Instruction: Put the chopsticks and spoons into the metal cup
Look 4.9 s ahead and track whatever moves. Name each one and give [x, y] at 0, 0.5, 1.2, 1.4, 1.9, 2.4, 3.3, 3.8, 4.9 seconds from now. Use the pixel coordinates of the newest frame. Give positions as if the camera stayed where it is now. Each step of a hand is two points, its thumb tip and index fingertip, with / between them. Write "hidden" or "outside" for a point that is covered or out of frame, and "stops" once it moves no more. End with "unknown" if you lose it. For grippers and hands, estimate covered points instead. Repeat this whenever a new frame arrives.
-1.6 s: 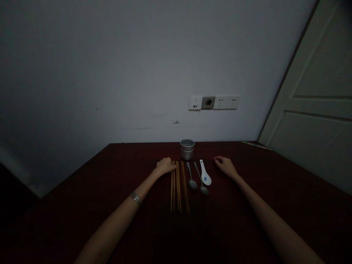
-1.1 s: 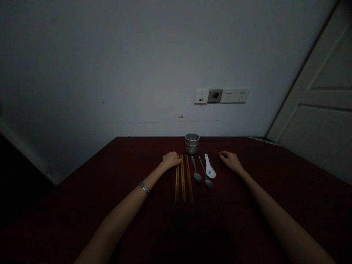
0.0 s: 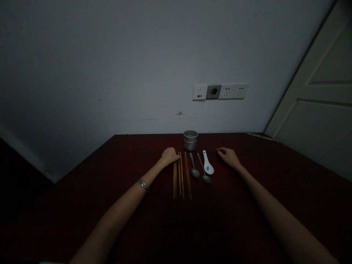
light wooden chopstick pair: [175, 175] [177, 159] [184, 154] [185, 154] [189, 154] [188, 154] [189, 154] [190, 153] [194, 109]
left hand: [179, 157]/[175, 156] [179, 138]/[175, 141] [186, 135]/[183, 138] [187, 135]/[183, 138] [192, 134]/[194, 133] [192, 134]/[194, 132] [194, 137]/[197, 135] [196, 139]/[199, 136] [163, 140]/[163, 142]
right hand: [218, 152]/[216, 151] [213, 142]/[211, 142] [182, 151]/[180, 153] [182, 151]/[181, 154] [188, 151]/[182, 149] [198, 126]/[193, 124] [192, 129]/[188, 124] [193, 129]/[192, 132] [194, 87]/[196, 88]

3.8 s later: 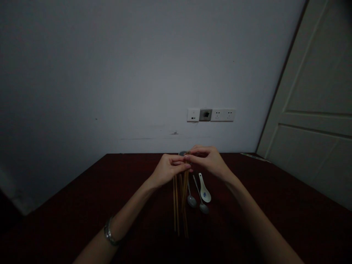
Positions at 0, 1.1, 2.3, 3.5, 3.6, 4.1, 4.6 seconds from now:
light wooden chopstick pair: [185, 182] [187, 130] [182, 145] [182, 145] [183, 144] [186, 145] [186, 145]
left hand: [191, 167]/[194, 162] [158, 161]/[158, 163] [158, 162]/[159, 165] [158, 162]/[159, 165] [158, 162]/[159, 165] [158, 163]/[159, 165] [162, 167]/[162, 168]
right hand: [187, 157]/[187, 159] [188, 113]/[190, 114] [183, 133]/[185, 134] [182, 137]/[184, 135] [184, 137]/[186, 134] [211, 165]/[211, 161] [214, 175]/[214, 171]

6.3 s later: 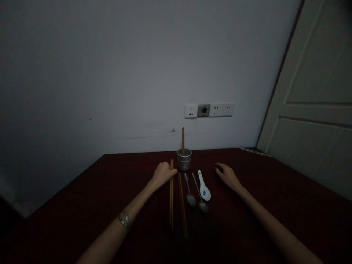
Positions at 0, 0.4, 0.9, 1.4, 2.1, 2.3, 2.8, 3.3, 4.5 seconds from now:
light wooden chopstick pair: [172, 194] [176, 183] [179, 183] [180, 182] [182, 179] [182, 179] [184, 179] [185, 178] [183, 166]
left hand: [174, 170]/[170, 175] [176, 161]/[173, 165] [180, 161]/[177, 164] [183, 156]/[184, 156] [187, 161]/[190, 160] [188, 161]/[191, 161] [189, 162]/[192, 163] [188, 164]/[193, 165] [178, 155]/[182, 155]
right hand: [216, 168]/[214, 164] [180, 176]/[178, 171] [174, 181]/[173, 183] [179, 185]/[173, 183] [184, 152]/[180, 148] [186, 152]/[181, 148] [186, 153]/[181, 150] [185, 154]/[180, 148] [185, 139]/[185, 142]

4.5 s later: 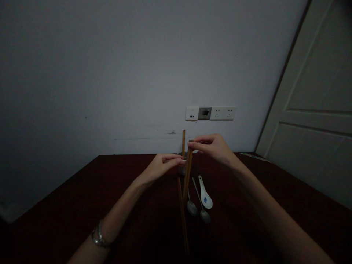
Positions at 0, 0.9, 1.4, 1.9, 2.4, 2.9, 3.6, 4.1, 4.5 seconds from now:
light wooden chopstick pair: [188, 174] [188, 139] [186, 147] stops
left hand: [181, 161]/[185, 160] [156, 166]/[159, 167] [156, 166]/[159, 168] [156, 167]/[160, 168] [156, 167]/[160, 168] [157, 168]/[160, 168] [157, 167]/[160, 168] [158, 167]/[160, 169] [160, 169]/[161, 170]
right hand: [189, 144]/[189, 147] [188, 118]/[189, 119] [186, 131]/[187, 132] [185, 132]/[186, 133] [184, 133]/[186, 134] [184, 134]/[186, 134] [194, 138]/[195, 140] [212, 179]/[211, 173] [213, 179]/[212, 174]

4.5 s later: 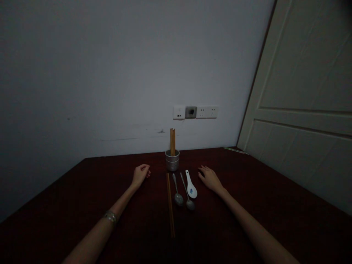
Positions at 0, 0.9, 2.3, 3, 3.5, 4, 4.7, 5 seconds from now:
dark brown chopstick pair: [171, 204] [170, 203] [167, 183] [165, 177] [168, 169] [169, 171] [175, 173] [176, 174]
left hand: [149, 167]/[150, 168] [172, 180]/[166, 180] [167, 154]/[164, 159] [165, 151]/[161, 156] [171, 149]/[169, 146] [172, 150]/[173, 150] [180, 158]/[182, 156] [182, 160]/[183, 159]
right hand: [199, 173]/[198, 169] [199, 173]/[198, 169] [202, 168]/[199, 164] [158, 172]/[158, 174] [165, 171]/[162, 172] [167, 173]/[162, 173] [182, 151]/[177, 143] [181, 152]/[176, 147]

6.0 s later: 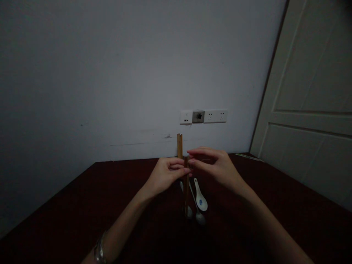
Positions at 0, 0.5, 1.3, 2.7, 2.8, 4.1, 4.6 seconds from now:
dark brown chopstick pair: [186, 188] [186, 188] [176, 180] [185, 139] [185, 141] [184, 150] [184, 150]
left hand: [191, 170]/[193, 168] [192, 171]/[195, 168] [178, 159]/[179, 157] [153, 168]/[154, 169] stops
right hand: [191, 161]/[187, 155] [191, 162]/[185, 159] [175, 177]/[173, 179] [184, 134]/[185, 135] [184, 136]/[185, 138] [183, 149]/[184, 150] [183, 150]/[184, 150]

